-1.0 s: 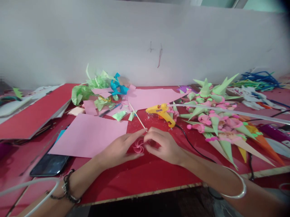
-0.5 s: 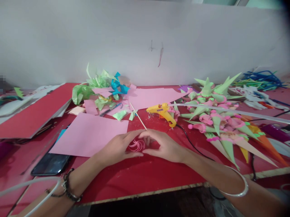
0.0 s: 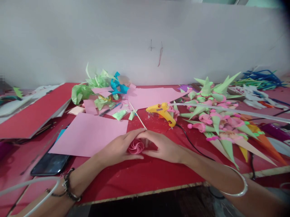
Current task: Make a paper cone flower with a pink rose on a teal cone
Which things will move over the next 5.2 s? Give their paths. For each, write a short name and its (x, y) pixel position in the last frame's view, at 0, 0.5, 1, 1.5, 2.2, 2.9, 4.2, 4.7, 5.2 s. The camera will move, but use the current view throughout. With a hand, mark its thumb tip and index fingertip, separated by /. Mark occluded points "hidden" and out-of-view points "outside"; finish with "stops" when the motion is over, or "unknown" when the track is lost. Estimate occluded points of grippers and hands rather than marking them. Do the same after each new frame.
pink paper rose: (136, 147) (138, 148) (136, 149) (131, 141) (135, 145) stops
left hand: (143, 157)/(146, 130) (141, 154)/(146, 129) (138, 152)/(145, 129) (136, 145)/(135, 132) (139, 155)/(142, 130) (135, 155)/(135, 127) (129, 148)/(129, 125) (79, 133)/(70, 119) (75, 130)/(68, 130)
right hand: (143, 154)/(135, 141) (141, 154)/(136, 142) (140, 157)/(136, 143) (142, 151)/(138, 138) (149, 132)/(155, 137) (143, 160)/(135, 137) (145, 158)/(140, 134) (167, 123)/(167, 114) (172, 123)/(175, 125)

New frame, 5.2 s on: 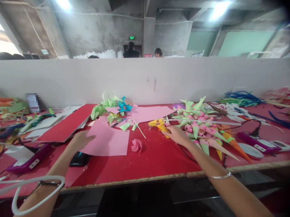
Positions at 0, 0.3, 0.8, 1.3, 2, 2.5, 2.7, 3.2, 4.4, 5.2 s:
pink paper sheet: (106, 139) (91, 125) (105, 110) (112, 111) stops
teal paper cone: hidden (101, 144) (101, 144) (101, 144) (104, 144) (106, 146) (110, 147) (115, 145) (137, 134) (126, 125)
left hand: (96, 135)/(92, 135) (80, 123)/(77, 128) (95, 115)/(96, 115) (121, 128)/(121, 126) (105, 143)/(101, 141) (108, 146)/(103, 145) (111, 147)/(106, 146) (116, 146)/(117, 142) (139, 139)/(140, 126) (128, 128)/(127, 127)
right hand: (164, 131)/(167, 134) (167, 131)/(169, 131) (168, 133)/(168, 128) (168, 133)/(169, 130) (168, 133)/(170, 131) (168, 134)/(170, 130) (168, 134)/(170, 131) (171, 139)/(173, 135) (138, 140)/(136, 140) (159, 138)/(162, 138)

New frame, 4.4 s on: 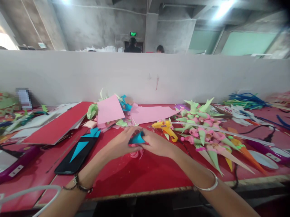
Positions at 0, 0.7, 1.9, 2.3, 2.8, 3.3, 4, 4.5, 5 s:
teal paper cone: (137, 139) (125, 128) (122, 125) (134, 118) (143, 115) (143, 115) (137, 113) (147, 111) (148, 112)
yellow hot glue gun: (165, 128) (165, 128) (160, 115) (162, 115) (162, 114) (163, 114) (169, 111) stops
left hand: (140, 146)/(141, 130) (128, 131)/(126, 129) (127, 128)/(126, 128) (139, 122)/(140, 121) (150, 117)/(148, 122) (152, 119)/(143, 122) (144, 118)/(141, 119) (155, 114)/(153, 118) (157, 115)/(155, 119)
right hand: (139, 146)/(136, 146) (162, 144)/(166, 144) (155, 123)/(159, 122) (157, 122)/(160, 122) (158, 122)/(161, 121) (158, 122)/(161, 121) (162, 118)/(165, 119) stops

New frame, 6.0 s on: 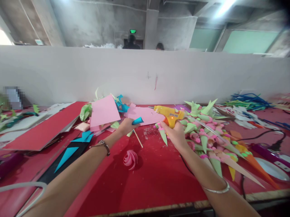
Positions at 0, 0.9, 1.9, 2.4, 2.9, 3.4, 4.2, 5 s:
teal paper cone: (137, 121) (125, 132) (125, 138) (124, 138) (123, 137) (124, 136) stops
yellow hot glue gun: (169, 113) (153, 127) (149, 131) (149, 131) (150, 131) (150, 132) (150, 130) (152, 128)
left hand: (139, 125)/(134, 129) (127, 134)/(124, 136) (122, 136)/(123, 137) (121, 137)/(121, 137) (121, 136)/(120, 137) (122, 137)/(120, 137) (123, 138)/(122, 138) (126, 140)/(125, 140)
right hand: (162, 122)/(165, 121) (148, 135)/(153, 135) (151, 142)/(152, 139) (154, 140)/(156, 141) (156, 139)/(155, 139) (153, 138)/(152, 130) (157, 137)/(155, 133) (158, 134)/(155, 129)

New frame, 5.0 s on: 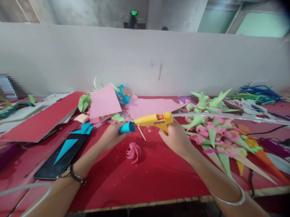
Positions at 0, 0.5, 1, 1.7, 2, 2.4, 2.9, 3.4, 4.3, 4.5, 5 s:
teal paper cone: (127, 128) (128, 128) (129, 128) (129, 129) (127, 129) (125, 130) (125, 129) (123, 125) (121, 122) (121, 122) (123, 123)
yellow hot glue gun: (156, 121) (156, 122) (156, 120) (155, 121) (153, 122) (152, 124) (153, 123) (158, 119) (160, 120) (161, 121) (162, 122)
left hand: (128, 133)/(127, 133) (128, 134)/(127, 135) (129, 135)/(127, 138) (128, 131)/(130, 132) (129, 130)/(125, 132) (124, 128)/(122, 132) (120, 128)/(119, 131) (121, 126)/(118, 129) (119, 125)/(117, 128) (120, 125)/(117, 129) (122, 127)/(121, 130)
right hand: (162, 127)/(159, 121) (157, 128)/(158, 119) (162, 128)/(158, 123) (153, 131)/(155, 122) (153, 132)/(153, 128) (157, 134)/(154, 132) (160, 132)/(154, 125) (163, 126)/(161, 119) (163, 129)/(165, 125) (168, 130)/(173, 131) (135, 148)/(128, 142)

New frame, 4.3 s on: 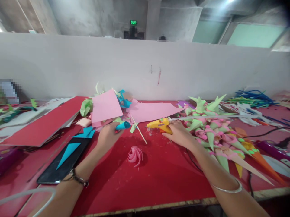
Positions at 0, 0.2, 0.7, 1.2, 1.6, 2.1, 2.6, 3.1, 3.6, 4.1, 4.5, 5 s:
pink paper rose: (135, 156) (135, 156) (135, 156) (134, 157) (136, 159) (136, 159) (137, 157) (140, 156) (141, 157) (141, 154) (142, 158) (140, 148)
teal paper cone: (123, 126) (123, 126) (125, 127) (126, 127) (125, 127) (125, 127) (126, 129) (126, 129) (127, 129) (128, 132) (132, 142) (134, 142)
left hand: (121, 129)/(120, 132) (122, 129)/(119, 133) (124, 131)/(123, 134) (124, 132)/(120, 135) (124, 132)/(120, 135) (125, 132)/(119, 136) (126, 133)/(120, 137) (127, 133)/(123, 138) (127, 134)/(123, 138) (128, 137)/(129, 138) (126, 143)/(131, 140) (142, 160)/(146, 135)
right hand: (163, 133)/(166, 129) (169, 134)/(173, 135) (138, 151)/(131, 145) (136, 150)/(132, 150) (136, 151)/(135, 152) (138, 151)/(135, 153) (141, 150)/(138, 152) (143, 148)/(138, 152) (143, 151)/(140, 153) (145, 146)/(144, 149) (146, 149)/(144, 152) (148, 141)/(147, 143)

